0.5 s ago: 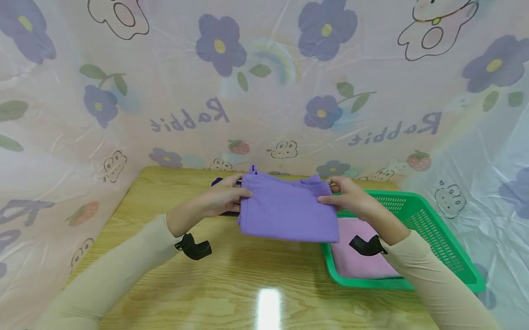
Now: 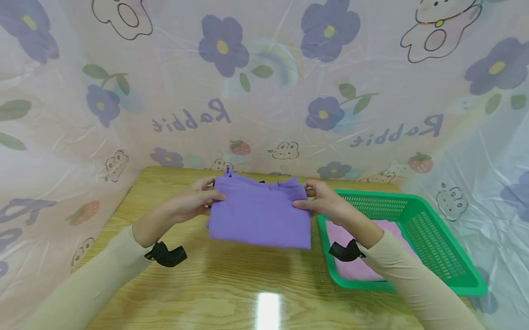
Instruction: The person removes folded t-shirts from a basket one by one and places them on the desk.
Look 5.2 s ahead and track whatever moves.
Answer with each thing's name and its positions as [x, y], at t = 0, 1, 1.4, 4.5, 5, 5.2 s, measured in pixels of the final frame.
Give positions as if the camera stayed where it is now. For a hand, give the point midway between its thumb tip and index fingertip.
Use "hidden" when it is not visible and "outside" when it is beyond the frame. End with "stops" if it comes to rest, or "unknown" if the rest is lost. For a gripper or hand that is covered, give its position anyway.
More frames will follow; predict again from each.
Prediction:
light purple folded t-shirt: [260, 213] [209, 219] [191, 225] [165, 245] stops
left hand: [228, 189] [172, 193] [155, 199] unknown
right hand: [298, 201] [247, 206] [229, 210] [197, 241] [200, 236] [203, 230]

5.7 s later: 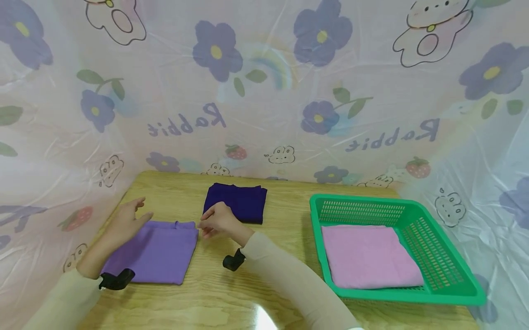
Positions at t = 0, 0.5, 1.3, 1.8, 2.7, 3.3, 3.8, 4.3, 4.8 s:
left hand: [148, 206] [168, 200] [189, 194] [210, 190] [255, 184] [287, 190] [322, 205] [343, 209] [363, 225]
right hand: [199, 226] [202, 219] [226, 201] [248, 192] [299, 182] [341, 190] [378, 202] [395, 209] [403, 223]

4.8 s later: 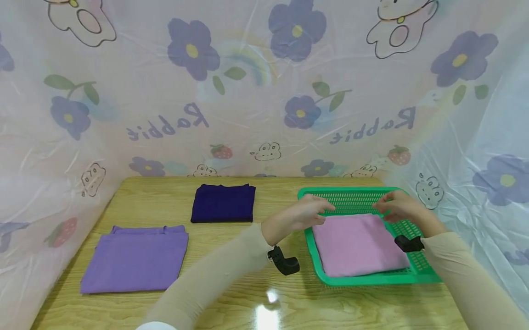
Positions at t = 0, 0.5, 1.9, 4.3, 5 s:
pink folded t-shirt: [359, 245] [359, 245] [360, 246] [370, 240] [376, 229]
left hand: [338, 208] [337, 212] [337, 223] [329, 224] [342, 221]
right hand: [380, 208] [384, 218] [383, 229] [393, 215] [396, 207]

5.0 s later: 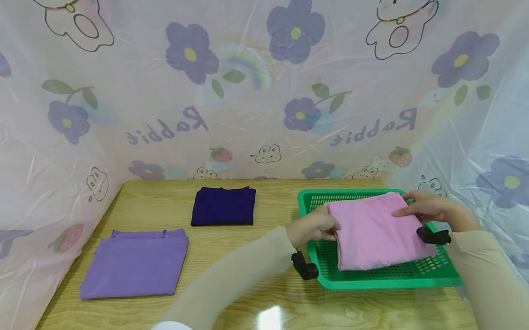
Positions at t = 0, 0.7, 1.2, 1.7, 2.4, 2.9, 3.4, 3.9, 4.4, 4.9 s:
pink folded t-shirt: [378, 231] [373, 221] [359, 215] [341, 213] [305, 213] [283, 218] [259, 224] [247, 231] [243, 243] [242, 255]
left hand: [343, 225] [339, 214] [322, 205] [303, 200] [267, 198] [244, 201] [222, 210] [212, 217] [211, 229] [216, 239]
right hand: [399, 210] [395, 199] [384, 193] [367, 191] [335, 193] [313, 199] [290, 205] [278, 215] [275, 228] [274, 242]

